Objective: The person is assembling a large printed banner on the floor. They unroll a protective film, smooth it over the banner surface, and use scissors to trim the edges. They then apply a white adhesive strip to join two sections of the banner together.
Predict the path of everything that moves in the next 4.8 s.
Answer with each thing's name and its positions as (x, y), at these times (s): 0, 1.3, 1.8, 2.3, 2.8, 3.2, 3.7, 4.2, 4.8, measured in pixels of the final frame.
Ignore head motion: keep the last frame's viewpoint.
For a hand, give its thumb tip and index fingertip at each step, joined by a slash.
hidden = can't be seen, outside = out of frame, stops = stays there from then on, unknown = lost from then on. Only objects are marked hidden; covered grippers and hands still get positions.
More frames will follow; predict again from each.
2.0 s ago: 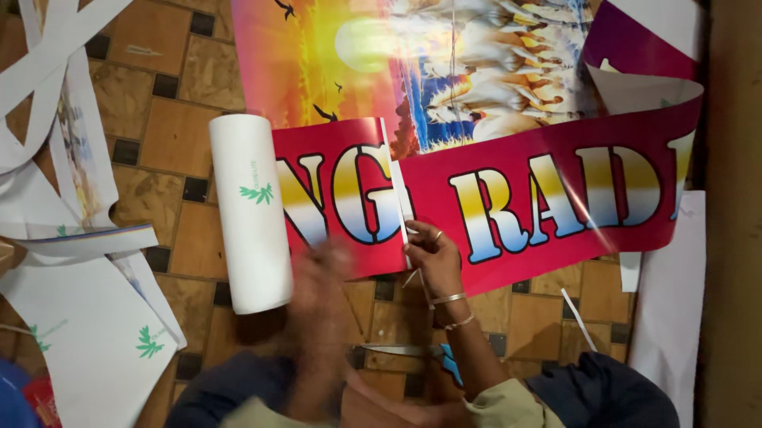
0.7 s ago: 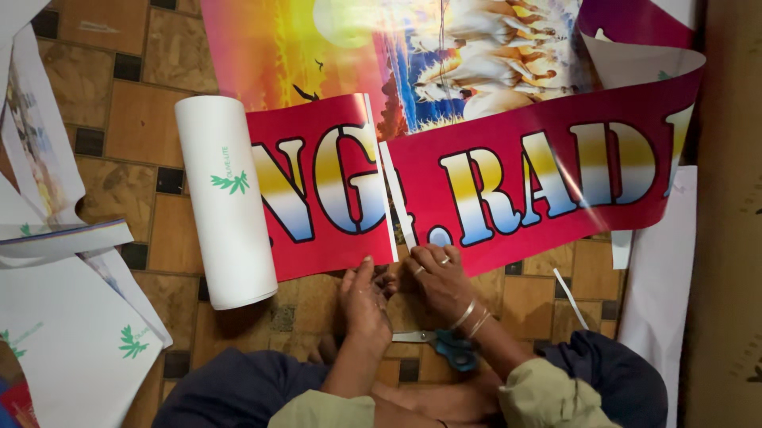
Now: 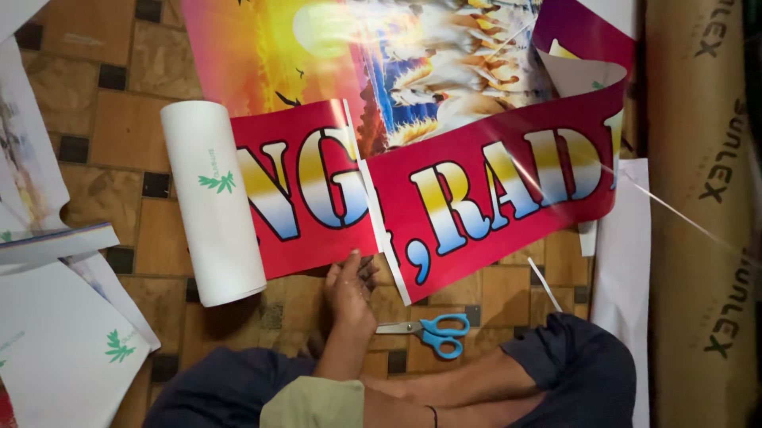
blue-handled scissors: (429, 331) (429, 331) (425, 320) (442, 318) (425, 311) (410, 292) stops
red banner section lettered RADI: (506, 181) (528, 154) (500, 171) stops
long thin tape backing strip: (673, 210) (393, 50) stops
left hand: (356, 252)/(354, 253) (367, 243)/(366, 245) (370, 240)/(366, 244) (373, 240)/(367, 245) (370, 238)/(363, 245) (373, 241)/(368, 239) (372, 242)/(365, 244) stops
right hand: (662, 286)/(642, 283) (447, 254)/(444, 255) (450, 345)/(441, 321) (464, 354)/(458, 340) (440, 342)/(427, 342) (418, 328)/(412, 318) (417, 330)/(411, 322) (414, 334)/(409, 324) (412, 335)/(409, 331)

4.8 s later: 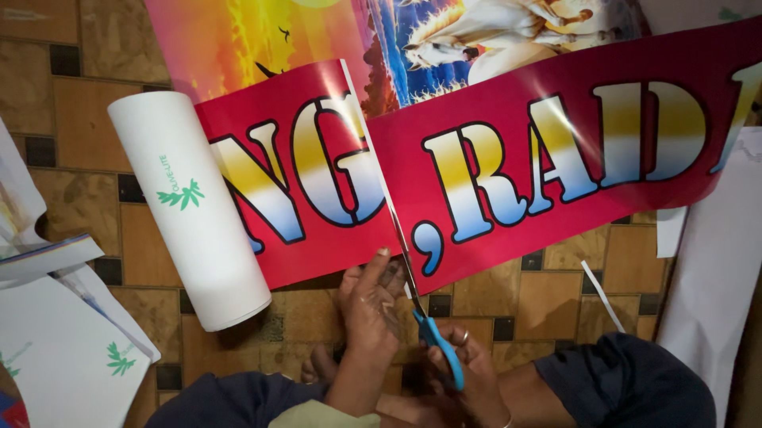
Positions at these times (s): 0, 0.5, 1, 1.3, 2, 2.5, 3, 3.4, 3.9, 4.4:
blue-handled scissors: (423, 319) (423, 317) (426, 316) (427, 312) (422, 302) (419, 293) (418, 288) (416, 281) (418, 266) (419, 254)
left hand: (382, 252)/(373, 255) (381, 250)/(371, 253) (383, 253)/(374, 247) (385, 254)/(379, 250) (386, 257)/(382, 254) (388, 262)/(383, 253) (388, 262)/(385, 261) (389, 263)/(388, 261) (391, 264)/(388, 264) (393, 266)/(395, 271)
right hand: (433, 349)/(430, 340) (433, 348)/(431, 341) (437, 346)/(434, 339) (439, 341)/(437, 335) (431, 330)/(427, 329) (427, 319)/(425, 319) (425, 313)/(423, 311) (424, 307)/(424, 306) (426, 292)/(424, 289) (426, 279)/(425, 275)

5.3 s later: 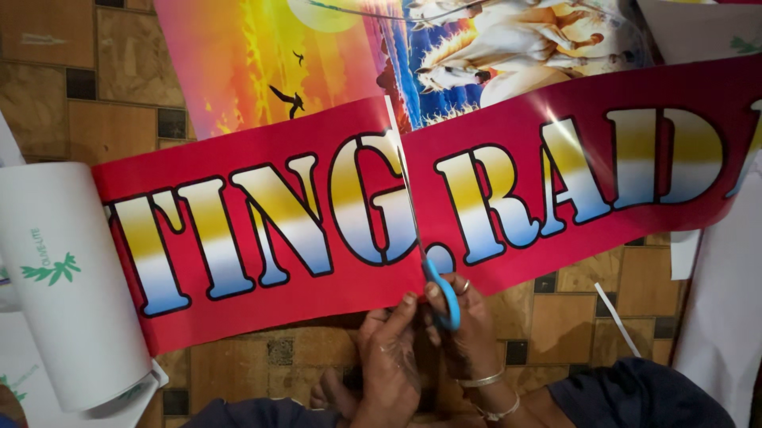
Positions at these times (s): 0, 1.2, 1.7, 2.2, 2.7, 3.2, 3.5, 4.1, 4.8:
blue-handled scissors: (427, 263) (431, 239) (432, 227) (432, 215) (432, 205) (487, 205) (623, 304) (624, 335) (624, 335)
rolled red banner section lettered TING: (232, 238) (221, 245) (218, 245) (218, 243) (219, 244) (217, 245) (221, 253) (228, 251) (218, 250)
left hand: (406, 295)/(413, 296) (412, 296)/(418, 289) (414, 301)/(415, 284) (419, 302)/(416, 286) (422, 304)/(419, 293) (411, 301)/(412, 289) (447, 306)/(457, 313) (387, 301)/(363, 224) (382, 242)/(318, 205)
right hand: (432, 287)/(432, 287) (431, 263)/(435, 266) (432, 250)/(437, 257) (432, 236)/(436, 242) (431, 224)/(432, 230) (476, 235)/(484, 235) (653, 346)/(663, 322) (750, 391)/(754, 377) (378, 272)/(409, 238)

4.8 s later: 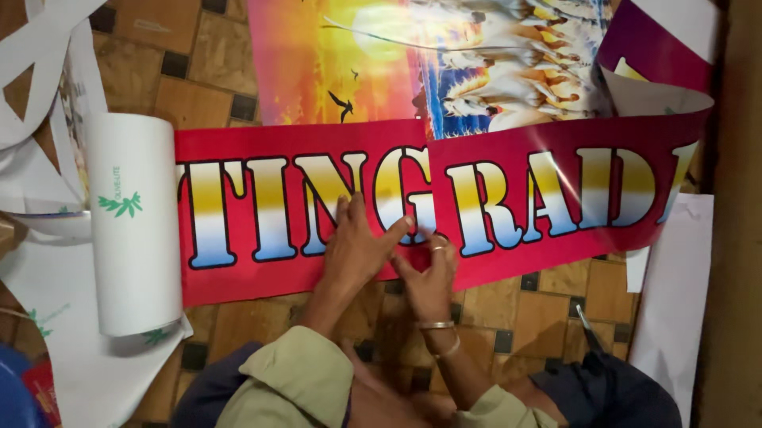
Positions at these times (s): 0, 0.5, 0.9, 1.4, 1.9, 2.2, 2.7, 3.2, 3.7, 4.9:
rolled red banner section lettered TING: (264, 216) (242, 217) (241, 218) (239, 219) (268, 212) (262, 215) (263, 213) (264, 216) (261, 218) (254, 216)
red banner section lettered RADI: (550, 194) (550, 194) (546, 194) (545, 200) (579, 173) (578, 174) (574, 172) (563, 177) stops
thin white banner edge offcut: hidden (415, 163) (406, 177) (390, 342) stops
left hand: (408, 222)/(353, 192) (406, 218)/(369, 199) (359, 208)/(356, 205) (375, 203)/(364, 202) (419, 225)/(378, 211) (394, 235)/(379, 183) (390, 208)/(366, 179) (431, 196)/(431, 198) (436, 170)/(426, 156) (419, 180)/(420, 147)
right hand: (393, 256)/(422, 229) (380, 259)/(397, 220) (391, 216)/(399, 185) (439, 320)/(436, 292) (463, 250)/(468, 226) (429, 256)/(444, 239) (422, 255)/(431, 246) (423, 259)/(433, 247) (419, 266)/(426, 234) (377, 255)/(413, 208)

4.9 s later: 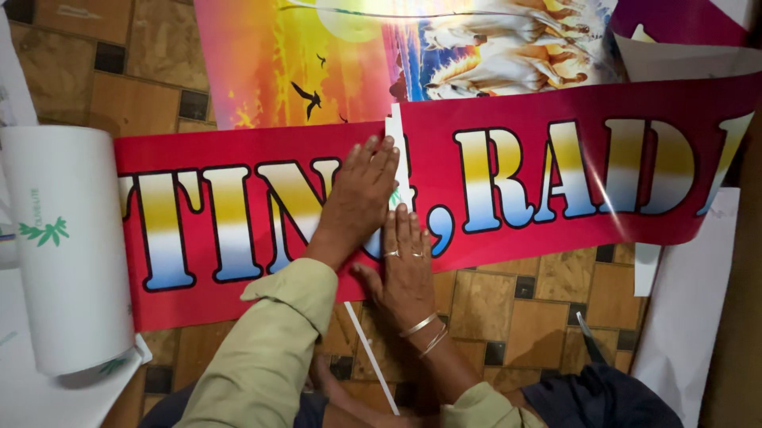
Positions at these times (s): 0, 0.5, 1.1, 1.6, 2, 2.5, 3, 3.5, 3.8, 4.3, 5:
left hand: (399, 181)/(398, 144) (400, 187)/(396, 138) (396, 185)/(393, 138) (394, 190)/(389, 144) (393, 189)/(389, 145) (394, 189)/(389, 143) (388, 180)/(387, 141) (388, 182)/(388, 143) (394, 186)/(388, 143) (398, 196)/(389, 143) (410, 164)/(399, 113)
right hand: (355, 264)/(394, 212) (348, 266)/(390, 210) (368, 262)/(394, 211) (409, 185)/(401, 176) (403, 159)/(401, 156) (400, 122)/(393, 116) (395, 162)/(391, 134) (399, 219)/(395, 181) (405, 245)/(400, 209) (410, 296)/(402, 257) (410, 295)/(404, 270)

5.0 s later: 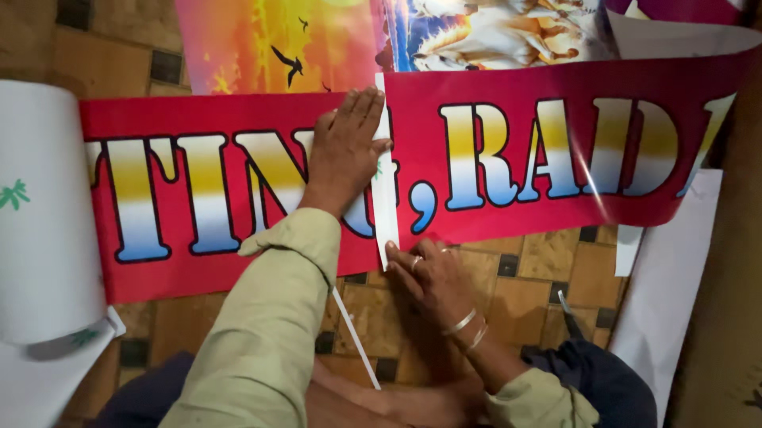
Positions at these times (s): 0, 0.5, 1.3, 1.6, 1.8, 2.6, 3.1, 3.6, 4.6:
left hand: (395, 138)/(384, 83) (386, 225)/(378, 163) (382, 225)/(373, 167) (378, 227)/(367, 167) (379, 224)/(370, 163) (395, 246)/(402, 227) (397, 237)/(399, 232) (401, 240)/(397, 237) (404, 246)/(401, 241)
right hand: (393, 270)/(387, 245) (394, 257)/(389, 249) (372, 83)/(373, 87) (390, 172)/(382, 163) (405, 250)/(393, 240) (403, 258)/(403, 257) (417, 254)/(411, 248) stops

